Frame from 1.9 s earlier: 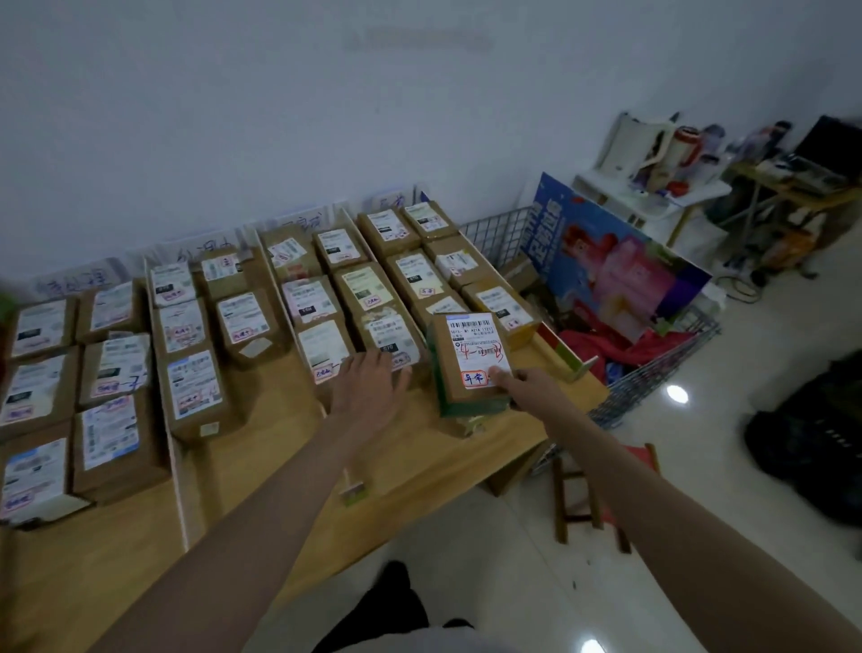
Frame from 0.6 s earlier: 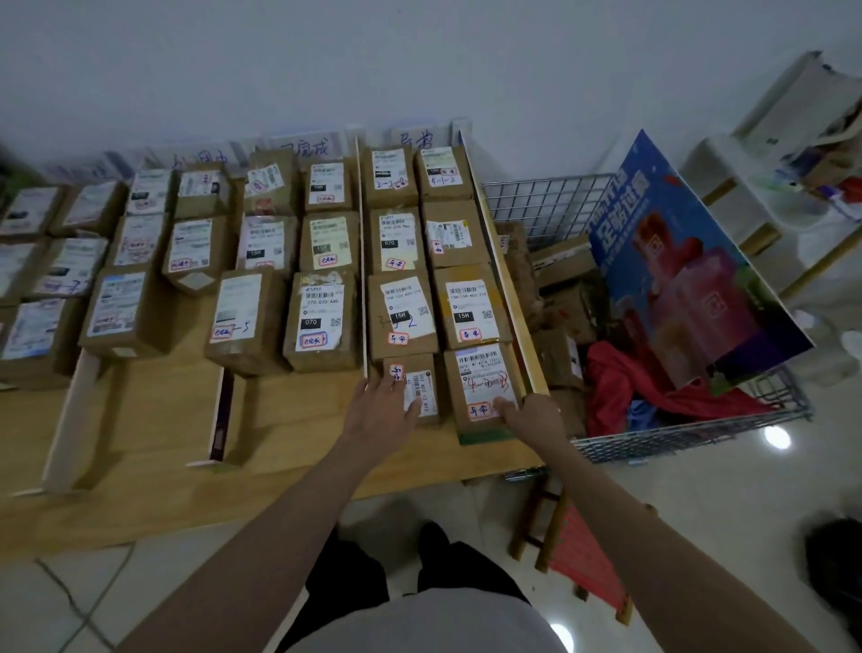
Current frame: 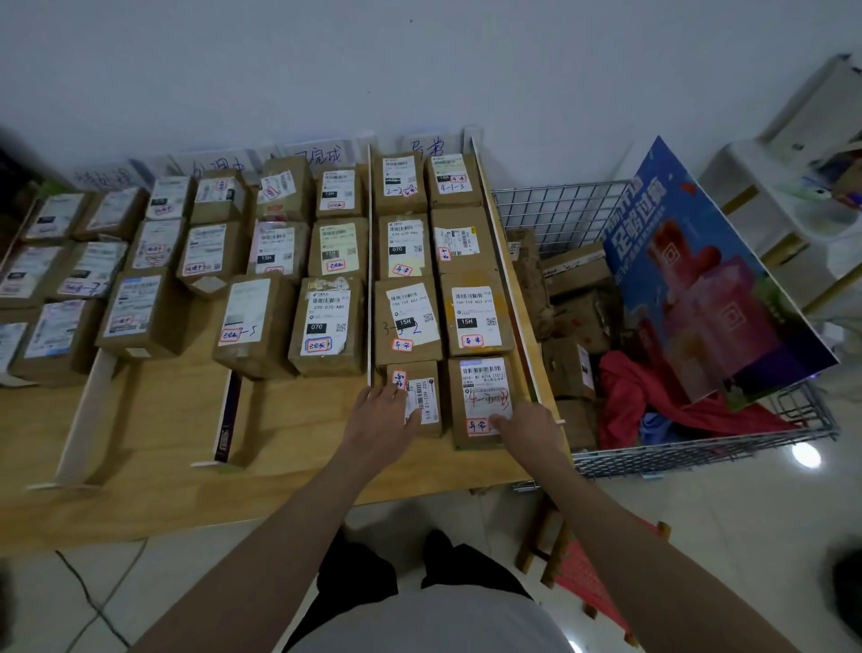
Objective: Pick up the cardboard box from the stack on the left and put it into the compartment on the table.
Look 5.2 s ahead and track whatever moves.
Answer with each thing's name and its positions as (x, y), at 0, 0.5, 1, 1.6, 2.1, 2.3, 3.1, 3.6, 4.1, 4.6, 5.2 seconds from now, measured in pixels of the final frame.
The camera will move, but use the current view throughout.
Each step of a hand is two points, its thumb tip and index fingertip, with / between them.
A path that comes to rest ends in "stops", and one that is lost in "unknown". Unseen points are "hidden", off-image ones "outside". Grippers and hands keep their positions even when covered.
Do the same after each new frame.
left hand: (417, 407)/(402, 395) (306, 340)/(293, 334) (21, 424)/(6, 401) outside outside outside outside outside outside outside outside
right hand: (492, 415)/(507, 421) (406, 317)/(413, 295) (144, 366)/(156, 327) outside outside outside outside outside outside outside outside

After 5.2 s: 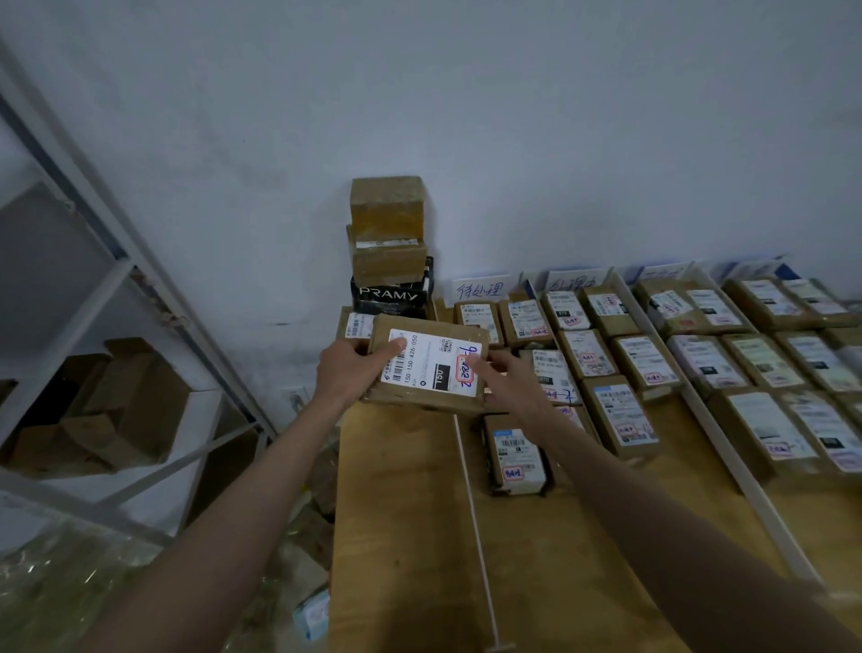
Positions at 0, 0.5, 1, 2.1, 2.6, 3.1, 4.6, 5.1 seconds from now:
cardboard box with green handwriting: (427, 362) (446, 395) (579, 394) outside outside (844, 532) (824, 526) (822, 511)
left hand: (401, 339)/(390, 345) (442, 359)/(425, 362) (522, 356)/(501, 342) outside/(853, 513) (833, 501)/(793, 494) (807, 521)/(769, 513) (805, 543)/(765, 531) (825, 499)/(773, 485)
right hand: (469, 357)/(469, 358) (483, 403)/(491, 414) (615, 404)/(622, 436) outside outside outside outside outside

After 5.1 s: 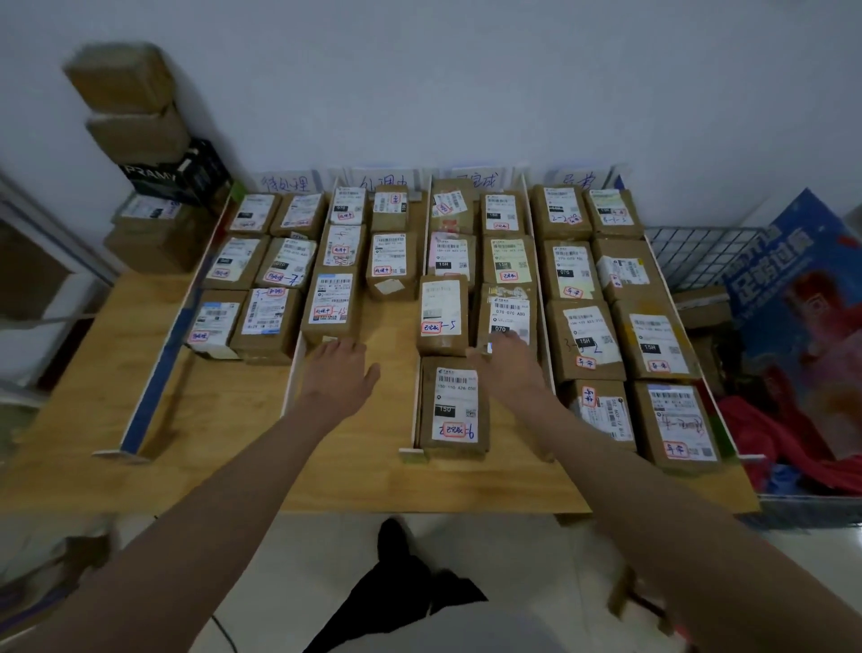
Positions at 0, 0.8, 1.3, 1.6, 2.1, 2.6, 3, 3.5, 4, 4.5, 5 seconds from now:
cardboard box with yellow tape: (121, 78) (121, 78) (121, 78) (121, 78) (127, 78) (133, 72) (135, 134) (103, 191) (96, 216) (129, 256) (240, 312)
left hand: (375, 361)/(359, 350) (60, 359)/(54, 341) (4, 315)/(5, 300) (28, 240)/(29, 236) (53, 62)/(50, 64) (67, 41)/(68, 58) (59, 128)/(49, 100) (7, 154)/(7, 178) outside/(8, 186) (40, 209)/(48, 200) (105, 293)/(118, 275)
right hand: (471, 349)/(485, 352) (174, 329)/(199, 297) (109, 296)/(140, 273) (118, 225)/(148, 210) (116, 58)/(148, 64) (120, 37)/(131, 66) (122, 91)/(138, 125) (75, 149)/(113, 193) (58, 205)/(95, 203) (101, 258)/(126, 285) (205, 320)/(233, 341)

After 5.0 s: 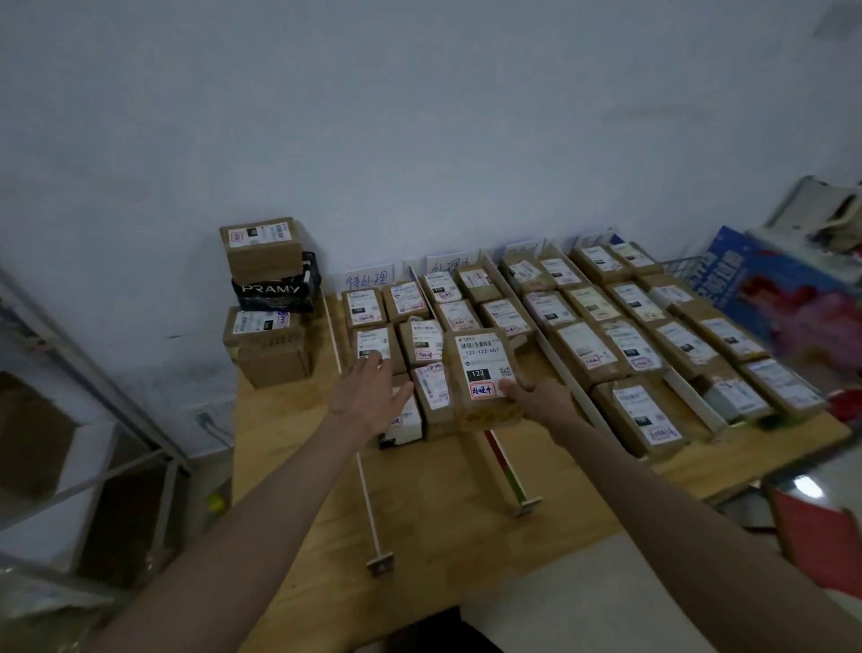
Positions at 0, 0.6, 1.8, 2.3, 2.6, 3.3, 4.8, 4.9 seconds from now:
cardboard box with yellow tape: (482, 377) (566, 365) (532, 358) stops
small cardboard box with white label: (275, 359) (275, 359) (275, 359) (275, 359) (275, 359) (275, 359) (277, 393) (281, 399)
left hand: (411, 378)/(389, 365) (495, 366)/(471, 358) (492, 377)/(471, 375) (394, 353)/(371, 359) (305, 378)/(276, 381) (244, 360)/(227, 365) (262, 400)/(244, 403) (252, 395)/(245, 404)
right hand: (501, 381)/(511, 398) (578, 363)/(593, 377) (551, 360)/(560, 360) (477, 324)/(484, 313) (403, 337)/(414, 329) (305, 349)/(315, 344) (299, 372)/(307, 386) (304, 382)/(312, 391)

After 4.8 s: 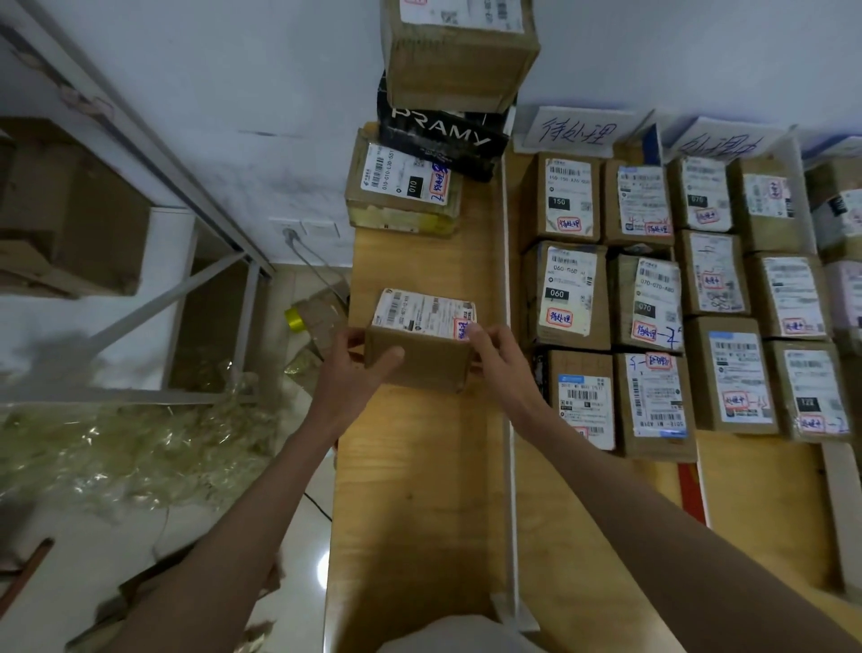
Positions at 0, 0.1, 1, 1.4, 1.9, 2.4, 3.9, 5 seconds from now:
small cardboard box with white label: (422, 337) (425, 349) (422, 384) (444, 361) (581, 425) (618, 543) (590, 514) (590, 514)
cardboard box with red-marked white label: (459, 47) (459, 47) (459, 47) (459, 47) (459, 47) (459, 47) (459, 47) (460, 25)
left hand: (403, 351)/(372, 332) (393, 344)/(373, 336) (384, 354)/(370, 334) (382, 372)/(361, 347) (497, 452)/(468, 415) (545, 541)/(515, 494) (473, 458)/(426, 401) (419, 25)/(396, 35)
right hand: (469, 329)/(470, 343) (469, 343)/(473, 351) (429, 411)/(439, 406) (455, 388)/(461, 387) (604, 459)/(603, 475) (642, 581)/(629, 560) (687, 397)/(702, 349) (514, 14)/(526, 44)

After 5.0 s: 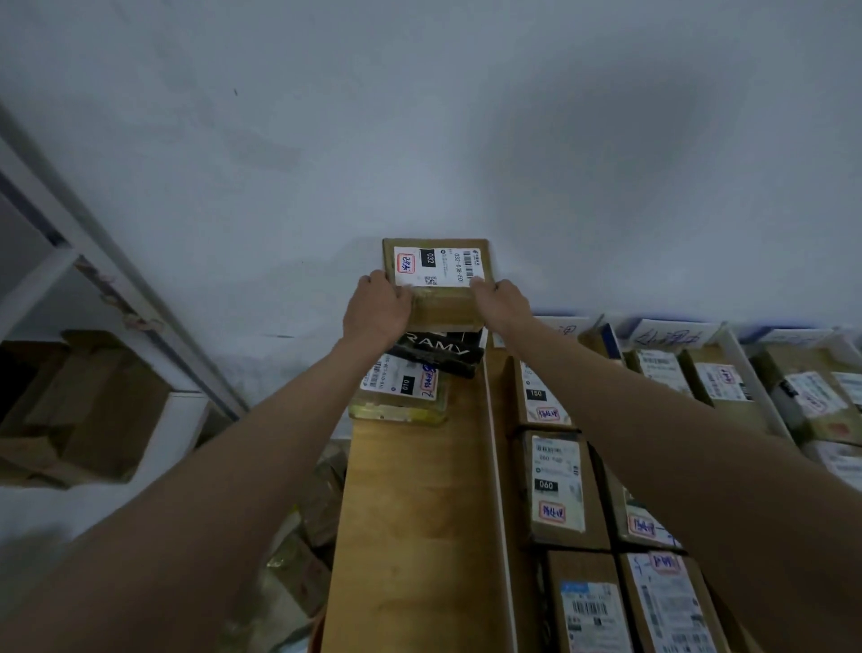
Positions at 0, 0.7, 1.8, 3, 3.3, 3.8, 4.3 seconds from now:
cardboard box with red-marked white label: (438, 280) (490, 436) outside outside outside outside outside
left hand: (407, 284)/(390, 287) (473, 440)/(461, 451) outside outside outside outside outside
right hand: (476, 275)/(489, 287) (529, 377)/(521, 374) outside outside outside outside outside

